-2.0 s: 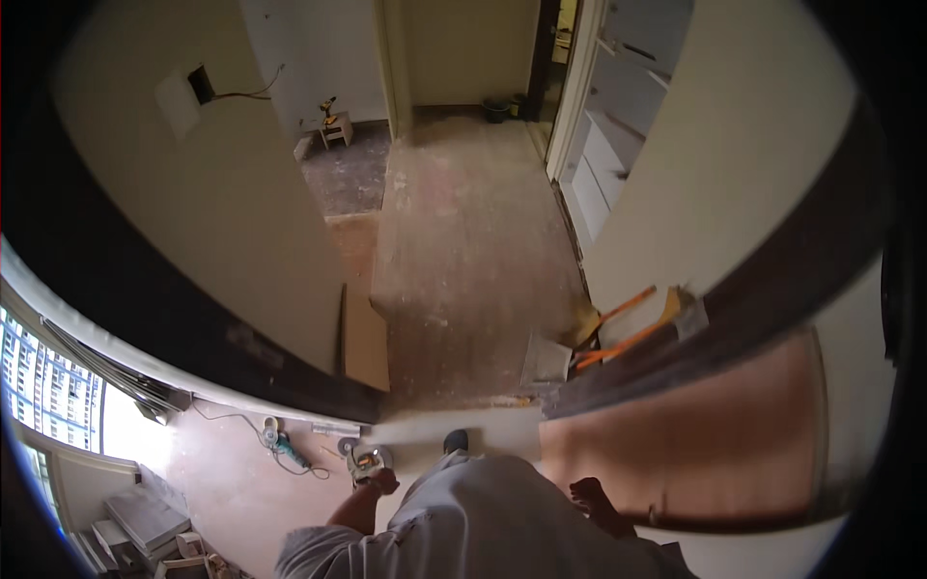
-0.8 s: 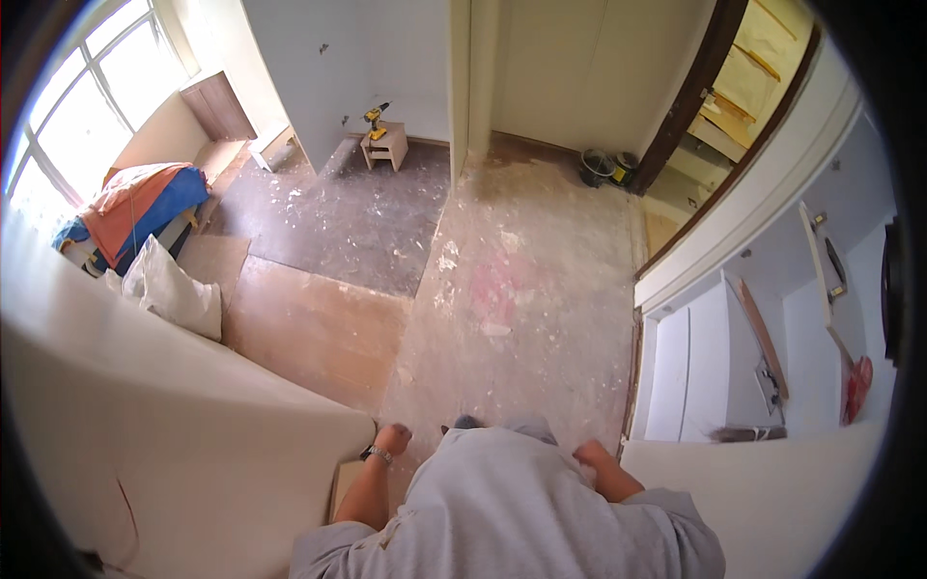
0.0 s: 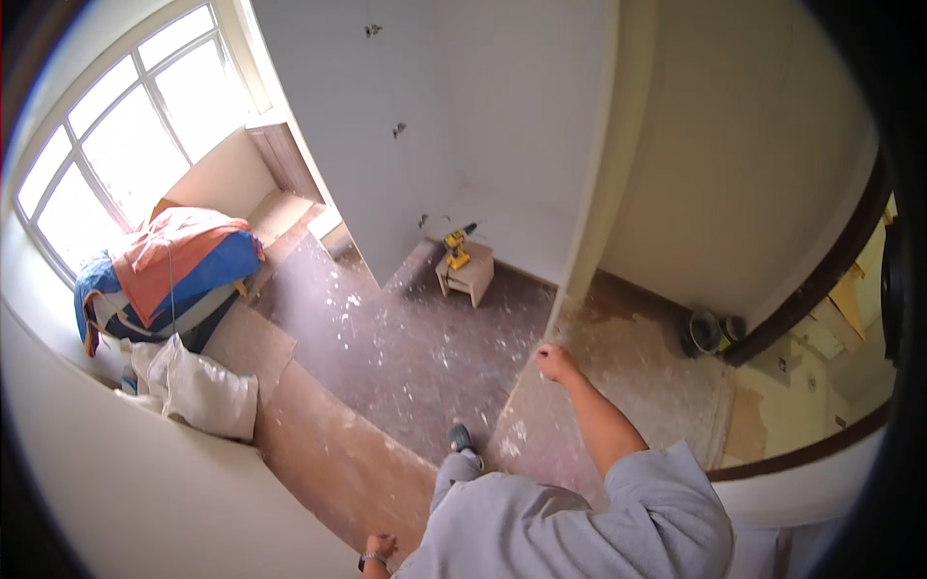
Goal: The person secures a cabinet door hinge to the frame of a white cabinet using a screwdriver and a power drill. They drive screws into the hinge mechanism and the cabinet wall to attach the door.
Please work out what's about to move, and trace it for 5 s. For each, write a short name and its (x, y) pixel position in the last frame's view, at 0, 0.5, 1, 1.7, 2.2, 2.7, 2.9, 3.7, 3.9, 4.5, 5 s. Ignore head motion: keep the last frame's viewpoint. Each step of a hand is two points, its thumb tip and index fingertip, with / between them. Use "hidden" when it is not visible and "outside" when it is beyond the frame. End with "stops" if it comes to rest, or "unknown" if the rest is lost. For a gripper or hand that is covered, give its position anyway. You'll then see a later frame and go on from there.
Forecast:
left hand: (392, 534)/(392, 535) (341, 371)/(338, 370) (329, 243)/(332, 246) (303, 171)/(297, 172) (309, 195)/(294, 198) (399, 249)/(395, 247) (427, 266)/(424, 266) (427, 273)/(425, 276) (459, 211)/(455, 216) (524, 165)/(525, 169) (543, 161)/(542, 163)
right hand: (535, 359)/(537, 358) (530, 360)/(533, 367) (511, 265)/(516, 270) (548, 284)/(548, 288) (543, 213)/(545, 218) (549, 214)/(553, 219) (548, 219)/(552, 224) (497, 139)/(497, 142) (479, 132)/(481, 134) (521, 160)/(522, 164) (526, 143)/(528, 146)

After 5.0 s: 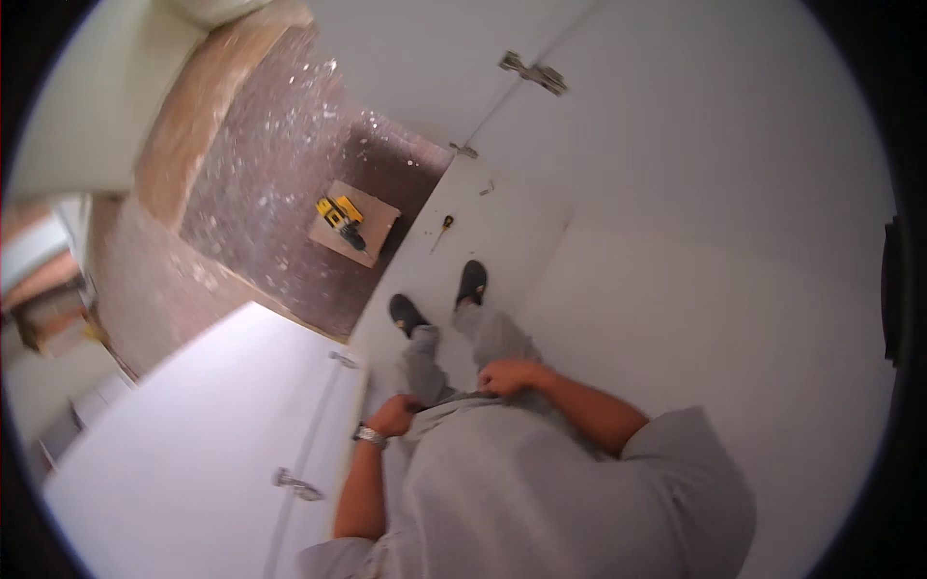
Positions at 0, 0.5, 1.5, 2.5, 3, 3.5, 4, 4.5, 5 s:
screwdriver with black and yellow handle: (443, 230) (443, 230) (448, 228) (437, 195) (454, 188) (462, 179) stops
left hand: (415, 409)/(421, 405) (349, 298)/(350, 294) (428, 241)/(426, 235) (453, 208)/(451, 204) (454, 196)/(451, 191) (461, 186)/(459, 182) (463, 187)/(462, 183) (462, 180)/(467, 181) (462, 179)/(466, 181)
right hand: (484, 391)/(485, 390) (571, 155)/(576, 145) (449, 207)/(447, 199) (444, 200)/(447, 199) (493, 116)/(493, 100) (497, 112)/(499, 84) stops

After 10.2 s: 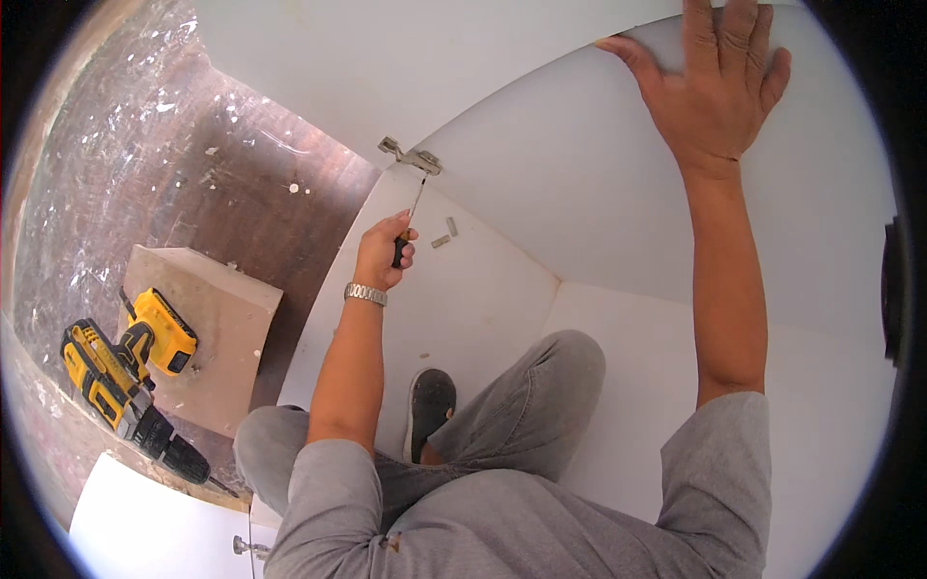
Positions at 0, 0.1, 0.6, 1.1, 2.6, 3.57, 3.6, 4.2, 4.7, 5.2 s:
screwdriver with black and yellow handle: (408, 221) (411, 218) (407, 221) (409, 213) (411, 218) (366, 297) (363, 298) (359, 347) stops
left hand: (403, 217)/(411, 218) (410, 219)/(415, 220) (399, 223)/(406, 217) (406, 230)/(404, 214) (410, 224)/(412, 234) (358, 323)/(354, 309) (358, 324)/(354, 310) (378, 412)/(374, 391) (391, 447)/(389, 425) (86, 402)/(79, 381)

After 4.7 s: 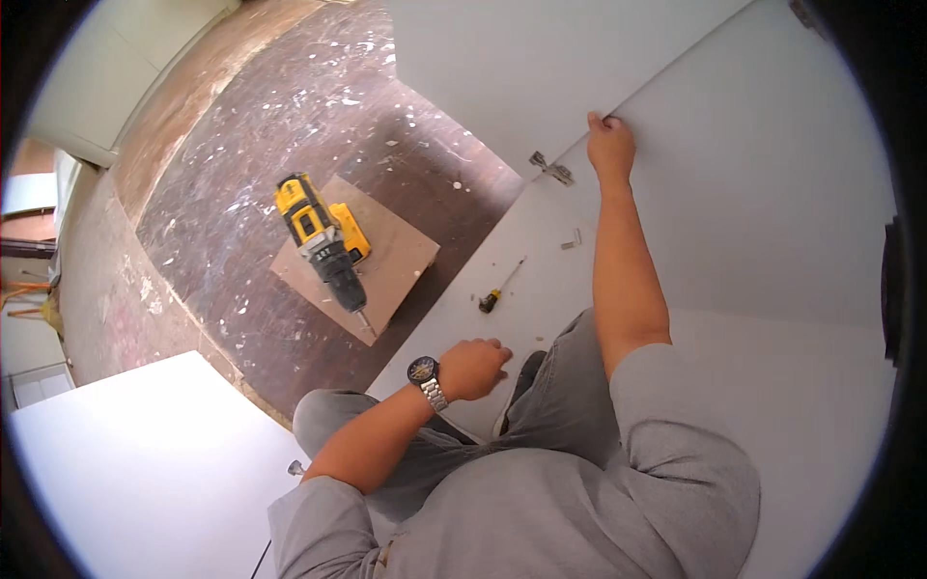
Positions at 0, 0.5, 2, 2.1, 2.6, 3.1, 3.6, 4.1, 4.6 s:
yellow and black cordless drill: (322, 236) (322, 236) (418, 256) (434, 267) (473, 282) (523, 279) (538, 261) (544, 252) (541, 251)
left hand: (501, 379)/(505, 362) (254, 252)/(254, 239) (443, 264)/(435, 249) (457, 281)/(448, 266) (495, 284)/(493, 272) (543, 272)/(543, 272) (556, 254)/(555, 251) (563, 244)/(562, 242) (559, 243)/(559, 242)
right hand: (588, 117)/(594, 130) (514, 139)/(527, 136) (522, 159)/(512, 160) (511, 173)/(501, 171) (525, 191)/(518, 192) (564, 199)/(558, 202) (565, 187)/(562, 188) stops

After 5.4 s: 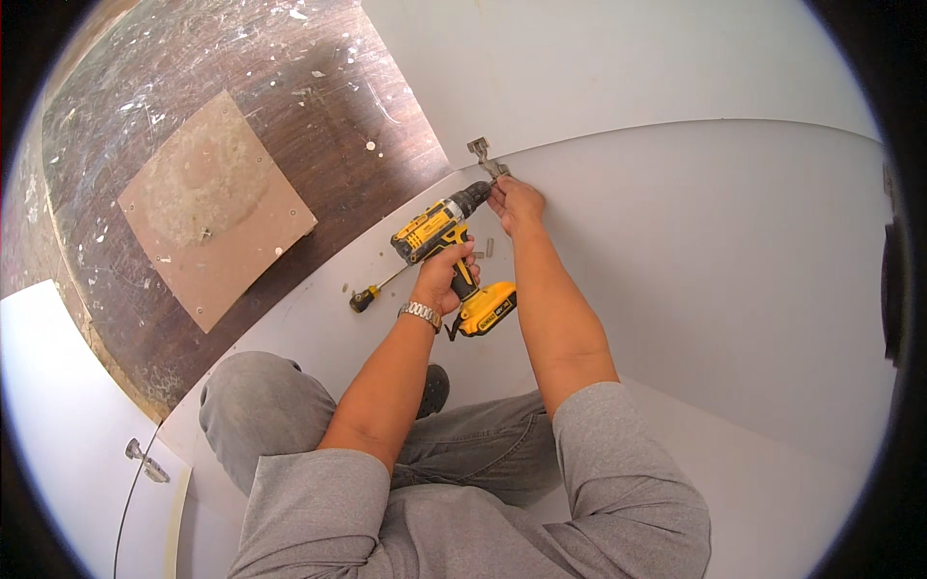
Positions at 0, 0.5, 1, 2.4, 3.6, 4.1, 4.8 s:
right hand: (502, 176)/(498, 175) (495, 176)/(493, 178) (487, 175)/(484, 178) (641, 255)/(647, 244) (665, 263)/(678, 256) stops

